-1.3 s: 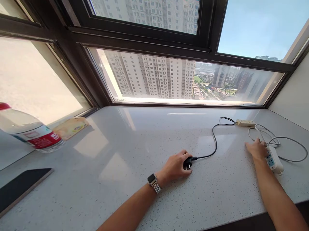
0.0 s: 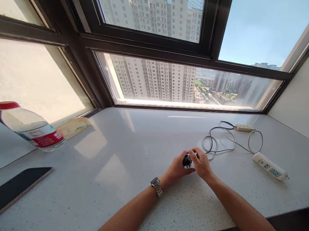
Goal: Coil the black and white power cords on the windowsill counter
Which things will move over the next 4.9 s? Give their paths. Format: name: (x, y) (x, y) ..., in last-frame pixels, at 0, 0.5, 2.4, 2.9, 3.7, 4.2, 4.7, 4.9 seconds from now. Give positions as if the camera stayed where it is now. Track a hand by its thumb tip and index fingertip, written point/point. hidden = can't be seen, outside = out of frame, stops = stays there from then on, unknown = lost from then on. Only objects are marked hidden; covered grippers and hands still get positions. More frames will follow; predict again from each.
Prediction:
cream power strip with black cord: (244, 128) (245, 128) hidden hidden (234, 133) (237, 133) (260, 141) (267, 144)
white power strip with white cord: (270, 167) (270, 166) hidden hidden (287, 142) (261, 137) (276, 142) (279, 145)
left hand: (195, 169)/(192, 156) (192, 159)/(186, 156) unknown
right hand: (190, 152)/(189, 156) (189, 165)/(185, 147) (253, 161)/(251, 162) (272, 155)/(276, 156) (150, 215)/(125, 230) (211, 148)/(215, 153) (251, 150)/(257, 156) (244, 149)/(247, 149)

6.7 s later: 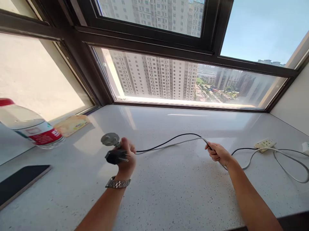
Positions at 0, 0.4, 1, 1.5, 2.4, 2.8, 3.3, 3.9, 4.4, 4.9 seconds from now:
cream power strip with black cord: (265, 145) (257, 148) (253, 150) (245, 155) (230, 170) (224, 171) (227, 170) (228, 170) stops
white power strip with white cord: (306, 148) (304, 147) (305, 147) outside (303, 156) (302, 157) stops
left hand: (126, 136)/(125, 152) (178, 149)/(171, 164) (164, 137)/(162, 152) (117, 133)/(124, 147) (191, 165)/(177, 171) (200, 167)/(189, 173) (190, 154)/(191, 166) (191, 163)/(186, 168) (192, 183)/(190, 180) (159, 139)/(161, 144)
right hand: (207, 143)/(207, 150) (195, 147)/(194, 158) (171, 171)/(180, 176) (205, 158)/(212, 160) (203, 139)/(200, 149) (194, 147)/(191, 157) (195, 146)/(193, 155) (198, 146)/(200, 152) (199, 145)/(201, 152) (198, 143)/(202, 151)

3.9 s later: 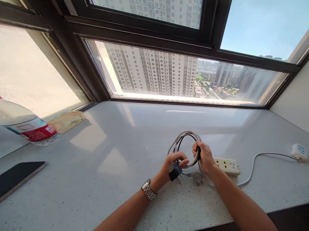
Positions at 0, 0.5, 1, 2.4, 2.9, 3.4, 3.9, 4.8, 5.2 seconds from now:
cream power strip with black cord: (226, 166) (227, 167) (228, 166) (227, 166) (229, 165) (232, 166) (232, 166) (231, 157) (232, 157)
left hand: (188, 159)/(184, 165) (190, 179)/(188, 176) (156, 136)/(159, 140) (182, 148)/(181, 154) (184, 130)/(182, 128) (147, 109)/(146, 115) (171, 134)/(166, 135) (198, 165)/(184, 162) (190, 146)/(193, 156)
right hand: (196, 143)/(198, 149) (197, 142)/(199, 148) (196, 140)/(201, 148) (189, 145)/(193, 152) (183, 154)/(190, 156) (189, 153)/(197, 155) (192, 157)/(202, 157) (199, 148)/(202, 156) (202, 135)/(202, 147)

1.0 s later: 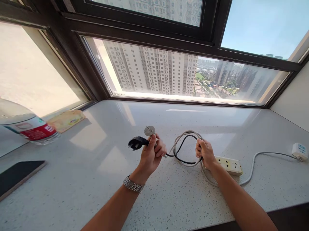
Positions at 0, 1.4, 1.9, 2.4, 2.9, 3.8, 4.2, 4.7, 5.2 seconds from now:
cream power strip with black cord: (228, 166) (227, 165) (229, 165) (232, 165) (232, 165) (231, 156) (232, 156) (231, 160) (231, 162)
left hand: (156, 135)/(158, 139) (182, 148)/(181, 154) (184, 129)/(182, 127) (147, 108)/(146, 114) (171, 133)/(166, 135) (198, 165)/(184, 161) (190, 146)/(193, 155) (189, 156)/(194, 140) (192, 157)/(199, 143)
right hand: (196, 139)/(201, 147) (189, 145)/(193, 151) (183, 154)/(191, 155) (189, 152)/(197, 154) (192, 156)/(202, 157) (199, 147)/(202, 156) (202, 134)/(202, 146) (198, 135)/(198, 146) (199, 135)/(197, 147)

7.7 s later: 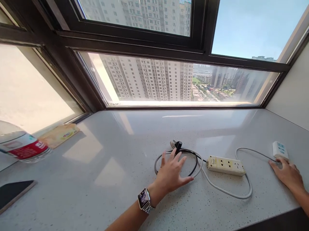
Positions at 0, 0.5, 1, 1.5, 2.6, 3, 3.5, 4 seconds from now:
cream power strip with black cord: (225, 166) (214, 166) (209, 164) (196, 148) (192, 140) (191, 142) (176, 139) (171, 138)
white power strip with white cord: (281, 152) (230, 155) (233, 154) (214, 135) (198, 126) (199, 124) (188, 124) (188, 125)
left hand: (193, 179)/(187, 158) (187, 169)/(180, 161) (161, 152)/(158, 148) (155, 164)/(153, 165) (194, 153)/(203, 137) (199, 144)/(204, 134) (186, 140)/(189, 134) (171, 178)/(184, 155)
right hand: (270, 159)/(275, 160) (233, 178)/(232, 171) (217, 182)/(220, 162) (206, 154)/(201, 144) (164, 218)/(163, 195) (165, 214)/(162, 196) (171, 182)/(167, 180) (175, 172)/(171, 170)

